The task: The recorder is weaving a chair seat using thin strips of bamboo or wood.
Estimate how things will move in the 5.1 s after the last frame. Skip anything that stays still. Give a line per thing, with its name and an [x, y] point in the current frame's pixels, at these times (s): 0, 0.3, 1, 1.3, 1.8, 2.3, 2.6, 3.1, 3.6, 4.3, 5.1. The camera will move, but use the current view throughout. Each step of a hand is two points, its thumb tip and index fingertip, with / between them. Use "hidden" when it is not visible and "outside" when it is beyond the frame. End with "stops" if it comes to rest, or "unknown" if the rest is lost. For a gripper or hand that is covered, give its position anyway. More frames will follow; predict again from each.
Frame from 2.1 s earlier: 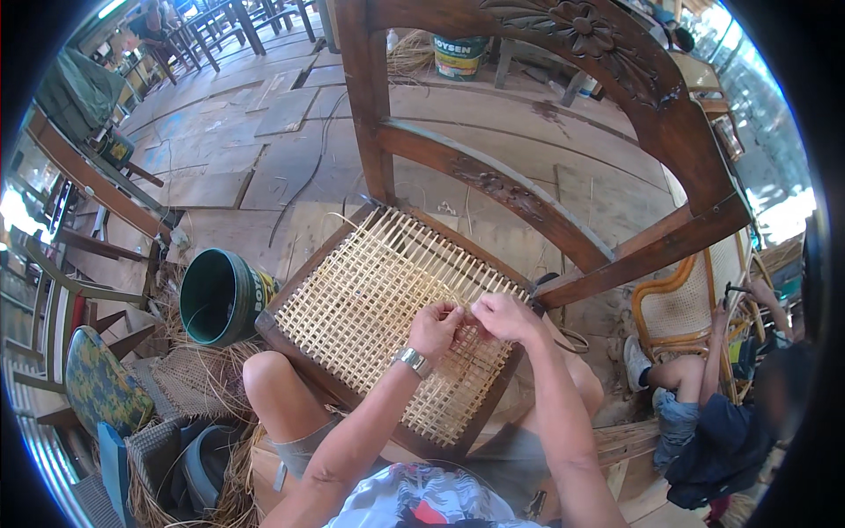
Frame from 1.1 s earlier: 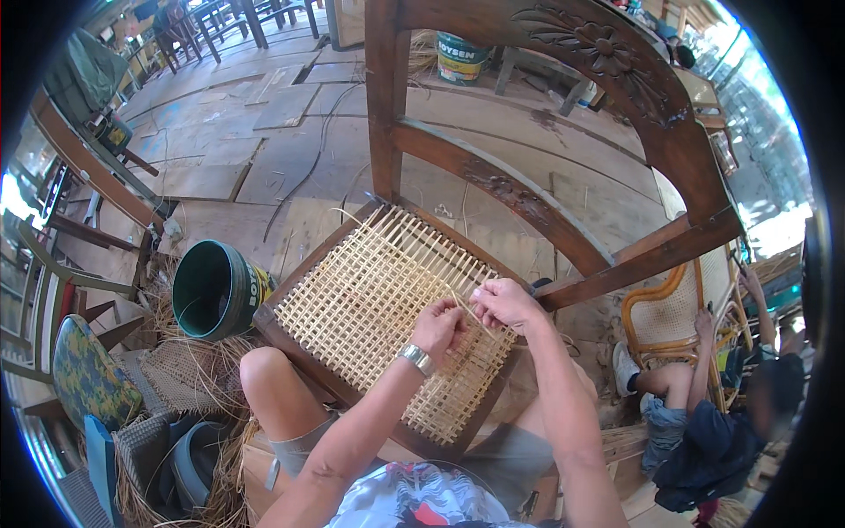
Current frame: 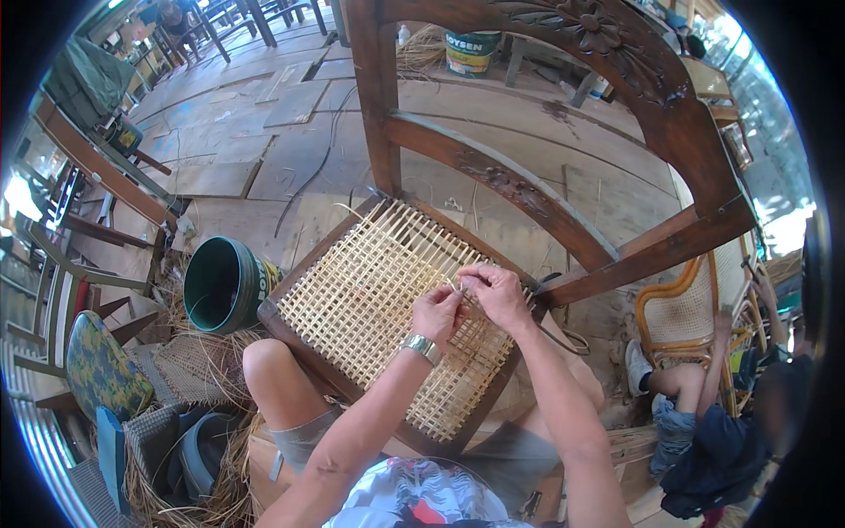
left hand: [460, 288]/[460, 293] [461, 289]/[462, 294] [461, 287]/[462, 294] [461, 288]/[462, 296] [460, 285]/[460, 291] [461, 289]/[462, 294] [460, 288]/[460, 293] [464, 289]/[458, 287] [458, 287]/[459, 290] [436, 282]/[435, 283] [434, 287]/[429, 290]
right hand: [467, 278]/[464, 268] [461, 281]/[457, 278] [470, 268]/[471, 271] [464, 280]/[461, 278] [451, 280]/[457, 279] [460, 277]/[460, 274] [464, 288]/[468, 288] [470, 289]/[477, 288] [464, 289]/[469, 283] [468, 289]/[468, 292] [473, 298]/[469, 296]

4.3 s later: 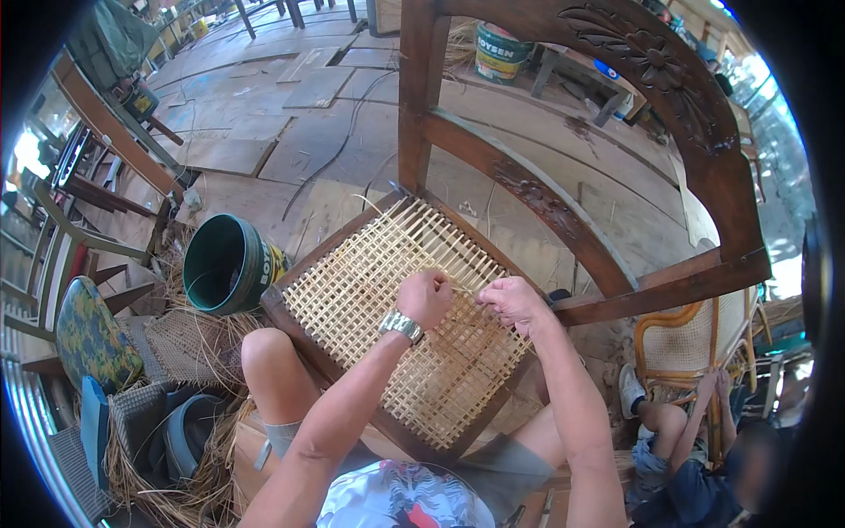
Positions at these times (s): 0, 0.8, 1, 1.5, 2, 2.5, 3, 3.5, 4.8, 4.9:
long thin cane strip: [469, 294] [474, 300] [474, 302] [479, 304] [484, 304] [548, 358] [527, 357] [527, 357] [528, 365] [516, 365]
left hand: [449, 286]/[447, 288] [447, 292]/[441, 294] [446, 295]/[441, 295] [463, 306]/[451, 301] [463, 307]/[449, 292] [463, 304]/[474, 294] [449, 264]/[448, 256] [430, 256]/[429, 258] [451, 290]/[444, 304] [445, 298]/[443, 304]
right hand: [481, 297]/[480, 300] [485, 308]/[481, 305] [487, 310]/[481, 306] [489, 308]/[485, 306] [491, 307]/[492, 311] [584, 384]/[581, 391] [610, 498]/[630, 490] outside [560, 527]/[558, 519] outside/[523, 515]

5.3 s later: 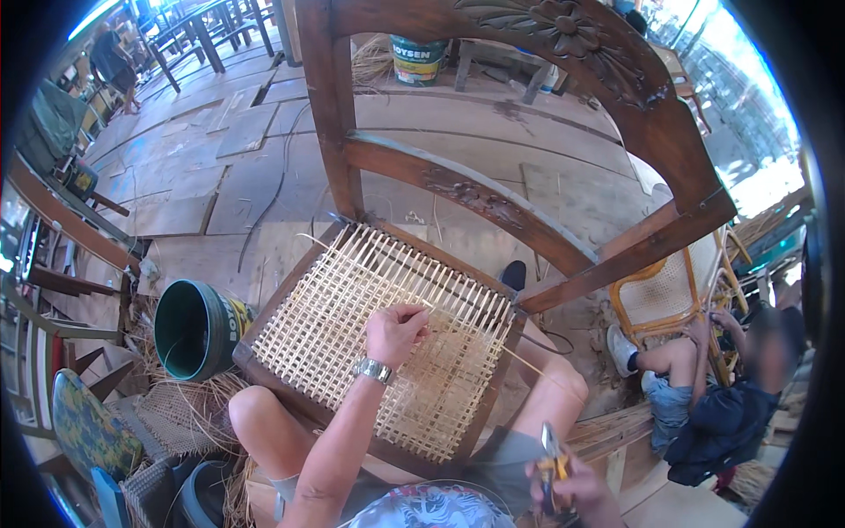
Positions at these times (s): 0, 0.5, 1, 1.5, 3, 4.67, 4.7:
long thin cane strip: [482, 337] [446, 317] [445, 310] [444, 308] [490, 347] [439, 307] [439, 307]
orange and black pliers: [551, 466] [464, 344] [457, 330] [463, 328] [509, 521] hidden hidden
yellow-handled pruning shears: hidden hidden hidden hidden [538, 512] [484, 343] [483, 340]
left hand: [424, 313]/[423, 311] [431, 317]/[432, 315] [434, 318]/[433, 315] [432, 314]/[434, 313] [380, 289]/[381, 283] [433, 311]/[435, 311] [433, 311]/[435, 311]
right hand: [553, 480]/[545, 451] [472, 367]/[470, 340] [465, 350]/[469, 324] [471, 353]/[474, 343] [519, 522]/[523, 523] [468, 344]/[480, 351] [465, 338]/[477, 346]

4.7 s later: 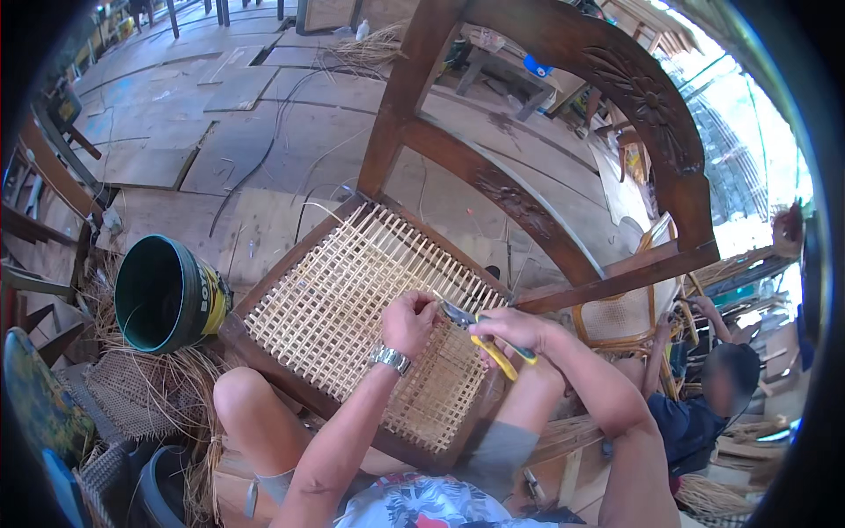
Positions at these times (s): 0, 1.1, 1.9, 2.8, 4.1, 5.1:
long thin cane strip: [438, 300] [513, 352] [513, 352] [498, 350] [514, 311] [650, 376]
yellow-handled pruning shears: [486, 335] [591, 388] hidden hidden hidden [542, 481]
left hand: [434, 303]/[434, 303] [333, 311]/[340, 294] [402, 313]/[397, 285] [300, 272]/[274, 259] [307, 297]/[277, 317] [658, 343]/[605, 367]
right hand: [471, 332]/[478, 341] [588, 380]/[565, 382] [524, 359]/[524, 349] [502, 353]/[507, 362] [518, 316]/[517, 331] [661, 382]/[647, 399]

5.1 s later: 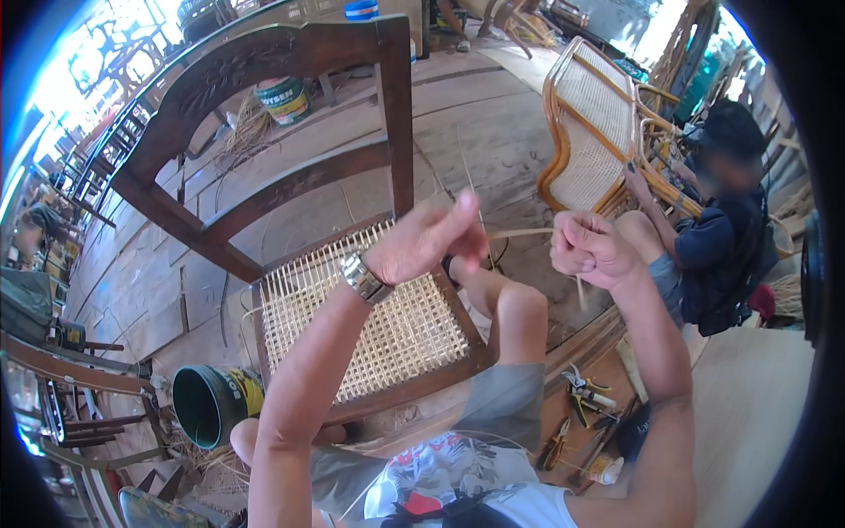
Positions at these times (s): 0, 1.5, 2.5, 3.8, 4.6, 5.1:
long thin cane strip: [522, 232] [350, 299] [383, 321] [422, 412] [402, 382] [392, 386]
yellow-handled pruning shears: [581, 393] [581, 393] [581, 393] [576, 385] [443, 376] [452, 356]
left hand: [471, 197]/[474, 257] [156, 350]/[150, 351] [268, 364]/[263, 376] [405, 376]/[407, 378] [400, 387]/[406, 393] [392, 392]/[398, 397]
right hand: [572, 224]/[572, 255] [526, 259]/[537, 261] [512, 268]/[519, 267] [570, 409]/[589, 370] [454, 387]/[431, 377] [464, 366]/[443, 343]

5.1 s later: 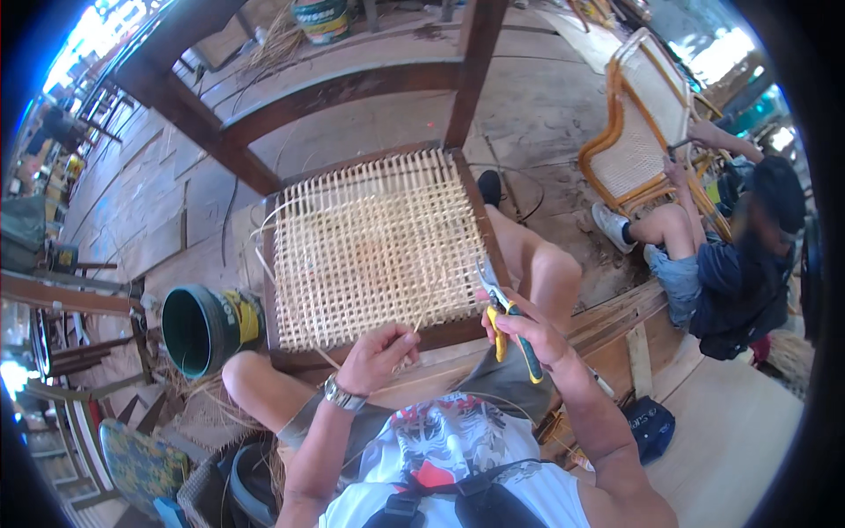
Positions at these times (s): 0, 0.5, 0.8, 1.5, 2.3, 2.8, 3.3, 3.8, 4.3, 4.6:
long thin cane strip: [413, 333] [413, 339] [424, 346] [449, 317] [313, 398] [304, 398] [403, 376] [445, 338] [480, 313] [460, 312]
yellow-handled pruning shears: [502, 314] [522, 284] [538, 291] [531, 269] [484, 342] [562, 306] [598, 388] [598, 388] hidden hidden
left hand: [413, 340]/[417, 345] [405, 352]/[406, 356] [403, 365]/[398, 351] [446, 327]/[449, 331] [454, 301]/[458, 306] [442, 307]/[446, 313] [430, 280]/[436, 280] [480, 270]/[481, 261] [327, 195]/[321, 202] [318, 227]/[306, 232]
right hand: [501, 325]/[478, 295] [526, 288]/[500, 257] [537, 298]/[522, 260] [530, 285]/[515, 242] [474, 351]/[469, 327] [556, 292]/[553, 286] [600, 357]/[625, 352] [497, 280]/[497, 271] [488, 232]/[482, 231] [465, 215]/[466, 218]

